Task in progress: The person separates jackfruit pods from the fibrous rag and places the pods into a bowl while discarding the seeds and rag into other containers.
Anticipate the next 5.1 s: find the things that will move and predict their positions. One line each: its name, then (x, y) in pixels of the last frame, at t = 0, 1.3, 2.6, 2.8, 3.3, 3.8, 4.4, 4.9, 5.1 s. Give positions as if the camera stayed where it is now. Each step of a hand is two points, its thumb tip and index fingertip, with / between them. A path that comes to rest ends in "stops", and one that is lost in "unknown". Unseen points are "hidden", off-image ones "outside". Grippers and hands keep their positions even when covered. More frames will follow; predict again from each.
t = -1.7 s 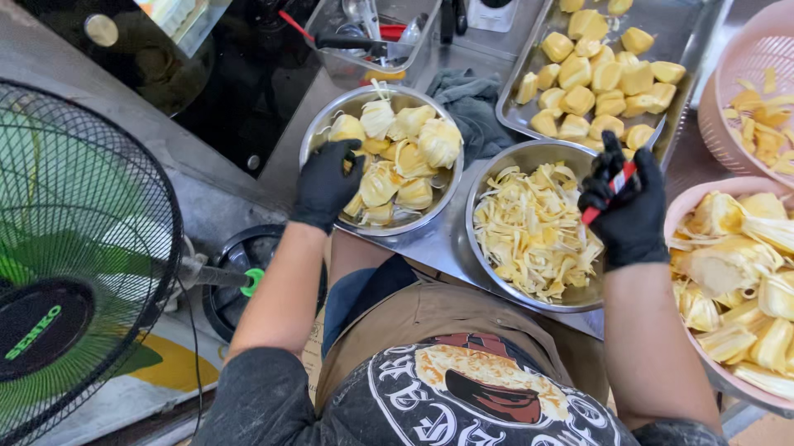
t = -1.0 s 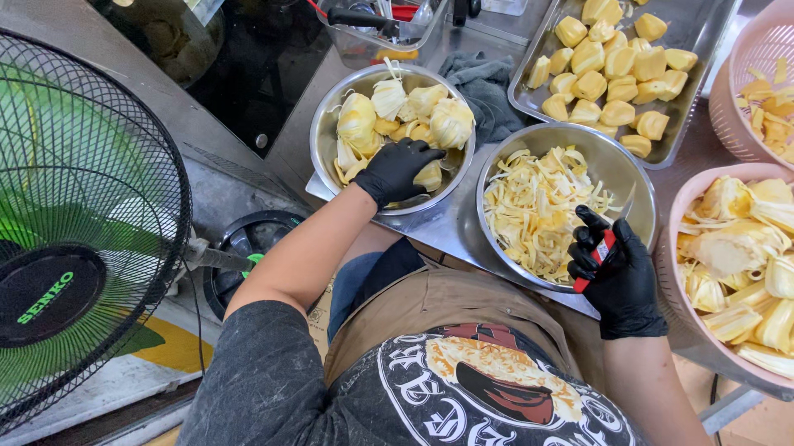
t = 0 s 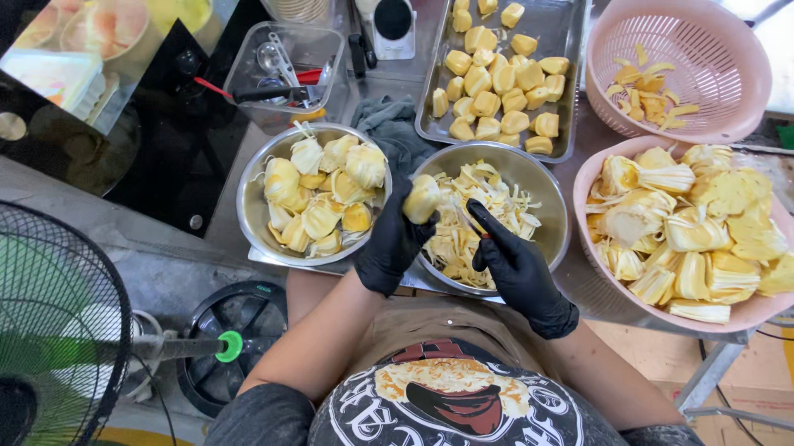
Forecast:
red-handled paring knife: hidden hidden (486, 219) (492, 221) (566, 204) (488, 225) (530, 224) (536, 233) (534, 230)
yellow jackfruit pod: (422, 199) (461, 229) (453, 216) (459, 214) (457, 220) (459, 223) (481, 214) (523, 189) (525, 188)
left hand: (405, 185)/(425, 187) (450, 208)/(465, 210) (445, 210)/(457, 188) (449, 216)/(460, 192) (461, 229)/(456, 186) (471, 242)/(452, 173) (471, 229)/(463, 225) (467, 245)/(455, 207) (464, 251)/(463, 194)
right hand: (482, 244)/(473, 209) (480, 236)/(478, 197) (457, 245)/(467, 197) (468, 240)/(474, 197) (527, 197)/(531, 197) (467, 251)/(478, 208) (490, 234)/(499, 200) (554, 194)/(517, 193) (556, 191)/(512, 197)

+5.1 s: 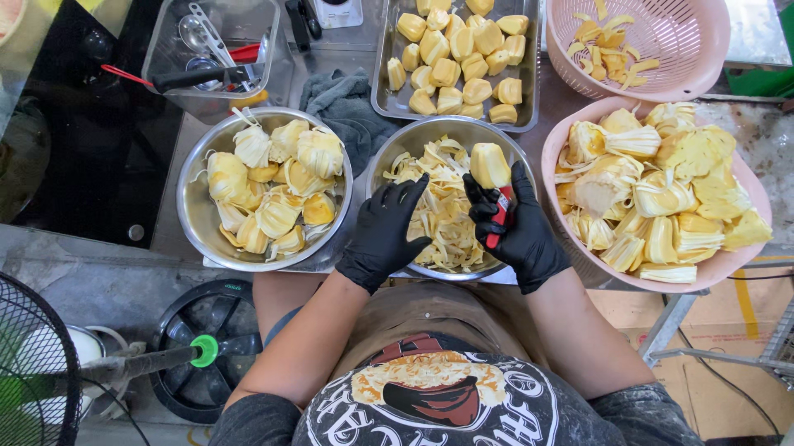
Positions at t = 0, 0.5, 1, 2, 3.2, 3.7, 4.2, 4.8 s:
red-handled paring knife: (501, 208) (457, 224) (476, 220) hidden (497, 195) (486, 207) (464, 211) (508, 195)
yellow jackfruit pod: (489, 166) (429, 195) (421, 203) (437, 230) (427, 211) (432, 206) (427, 207) (442, 226)
left hand: (431, 238)/(424, 179) (418, 192)/(422, 159) (398, 190)/(425, 173) (430, 209)/(449, 202) (406, 202)/(429, 182) (425, 214)/(423, 179) (427, 218)/(422, 183) (440, 235)/(448, 200)
right hand: (520, 165)/(476, 175) (480, 198)/(432, 225) (476, 229)/(470, 181) (478, 248)/(451, 219) (471, 214)/(481, 199) (451, 226)/(452, 197) (453, 216)/(451, 199) (479, 205)/(471, 186)

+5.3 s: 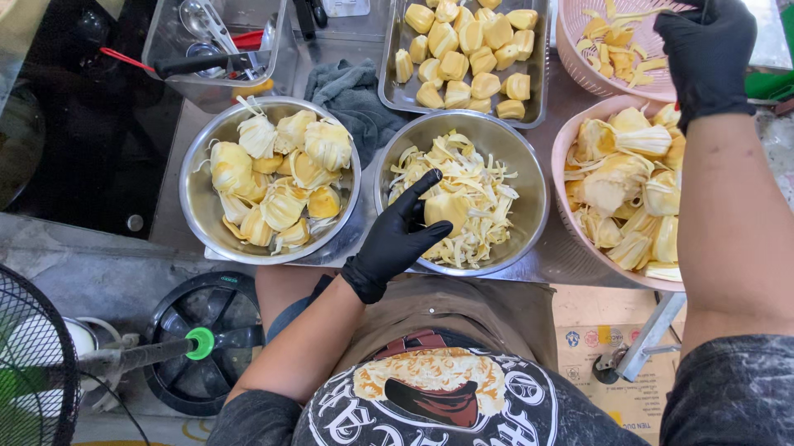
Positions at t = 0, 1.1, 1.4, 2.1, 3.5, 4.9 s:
red-handled paring knife: hidden (513, 107) (492, 219) (486, 236) (516, 169) (447, 218)
yellow jackfruit pod: (447, 213) outside outside outside hidden hidden
yellow jackfruit pod with white fibers: (257, 225) (257, 225) (242, 236) (219, 195) (438, 223) (429, 198)
left hand: (447, 230)/(438, 176) (416, 225)/(422, 214) (246, 213)/(226, 203) (216, 207)/(202, 163) (428, 234)/(435, 178) (408, 197)/(419, 174)
right hand: (665, 29)/(670, 11) (520, 50)/(493, 41) (499, 192)/(464, 183) (497, 209)/(474, 197) (501, 171)/(495, 164) (442, 224)/(447, 175)

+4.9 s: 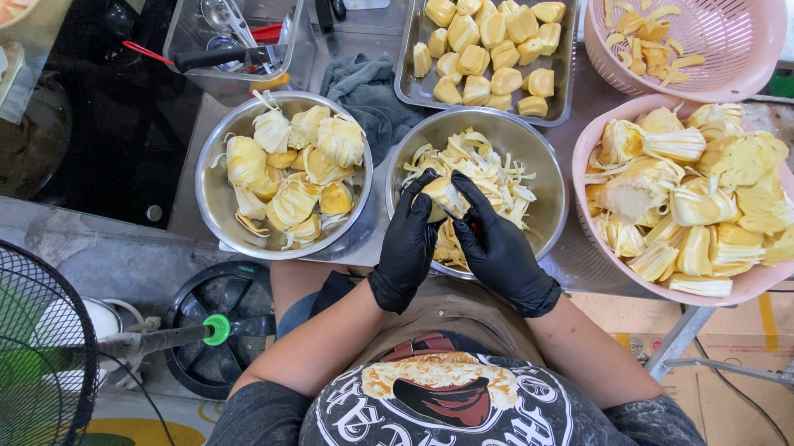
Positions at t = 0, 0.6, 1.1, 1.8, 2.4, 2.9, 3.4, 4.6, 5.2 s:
red-handled paring knife: (460, 219) hidden hidden (499, 203) (488, 194) (509, 193) (477, 201) (489, 198) (488, 196)
yellow jackfruit pod with white fibers: (443, 198) (439, 197) (435, 200) (426, 201) (443, 198) (416, 183) (439, 196) stops
left hand: (423, 197)/(434, 175) (422, 198)/(432, 176) (419, 197)/(430, 177) (402, 190)/(431, 174) (427, 199)/(441, 176) (387, 181)/(410, 165) (422, 195)/(429, 167) (439, 208)/(434, 181) (431, 199)/(432, 179)
right hand: (455, 225)/(461, 176) (458, 220)/(460, 177) (458, 225)/(452, 187) (501, 176)/(490, 174) (460, 202)/(460, 197) (487, 192)/(499, 192) (448, 219)/(455, 179) (463, 212)/(466, 196) (460, 202)/(462, 190)

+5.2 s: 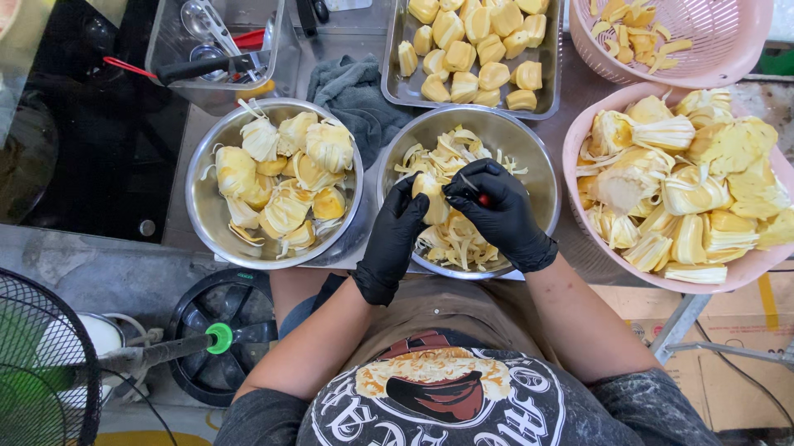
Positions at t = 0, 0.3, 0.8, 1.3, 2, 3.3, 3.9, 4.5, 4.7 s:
red-handled paring knife: (478, 193) (513, 202) (506, 203) (485, 220) (492, 222) (489, 205) (484, 226) stops
yellow jackfruit pod with white fibers: (429, 196) (396, 184) (422, 194) (425, 193) (439, 210) (443, 200) (453, 200) (436, 216) (438, 219)
left hand: (422, 198)/(424, 178) (370, 178)/(406, 170) (395, 185)/(419, 166) (410, 207)/(412, 171) (442, 240)/(441, 185) (444, 223)/(437, 172) (450, 241)/(433, 170) (446, 236)/(428, 200) (445, 240)/(430, 204)
right hand: (450, 200)/(452, 188) (485, 202)/(486, 194) (483, 200)/(480, 191) (449, 232)/(453, 180) (451, 235)/(448, 207) (468, 201)/(455, 187) (481, 191)/(456, 207) (438, 240)/(447, 198) (441, 242)/(452, 204)

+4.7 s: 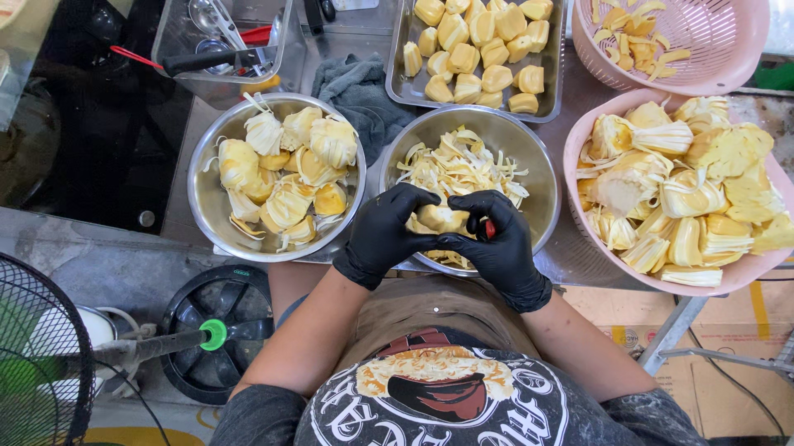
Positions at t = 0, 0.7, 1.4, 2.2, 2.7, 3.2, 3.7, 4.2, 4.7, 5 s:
red-handled paring knife: (488, 225) (482, 238) (508, 284) (516, 211) (490, 245) (497, 230) (495, 241) (481, 253) (455, 258) (497, 208)
yellow jackfruit pod with white fibers: (440, 218) (452, 231) (484, 253) (474, 207) (446, 196) (446, 191) (455, 200) (453, 203) (426, 185) (454, 200)
yellow jackfruit pod half: hidden (428, 214) (433, 98) stops
left hand: (447, 240)/(433, 203) (441, 225)/(439, 218) (432, 79)/(441, 94) (463, 224)/(475, 172) (447, 215)/(441, 182) (445, 204)/(439, 180) (452, 219)/(446, 190) (450, 215)/(448, 187) (411, 186)/(421, 166) (443, 208)/(446, 179)
right hand: (442, 241)/(455, 204) (488, 214)/(454, 216) (503, 250)/(481, 246) (491, 200)/(488, 177) (487, 225)/(464, 189) (497, 213)/(476, 180) (495, 226)/(474, 196) (488, 242)/(471, 212) (458, 264)/(447, 225) (469, 230)/(474, 188)

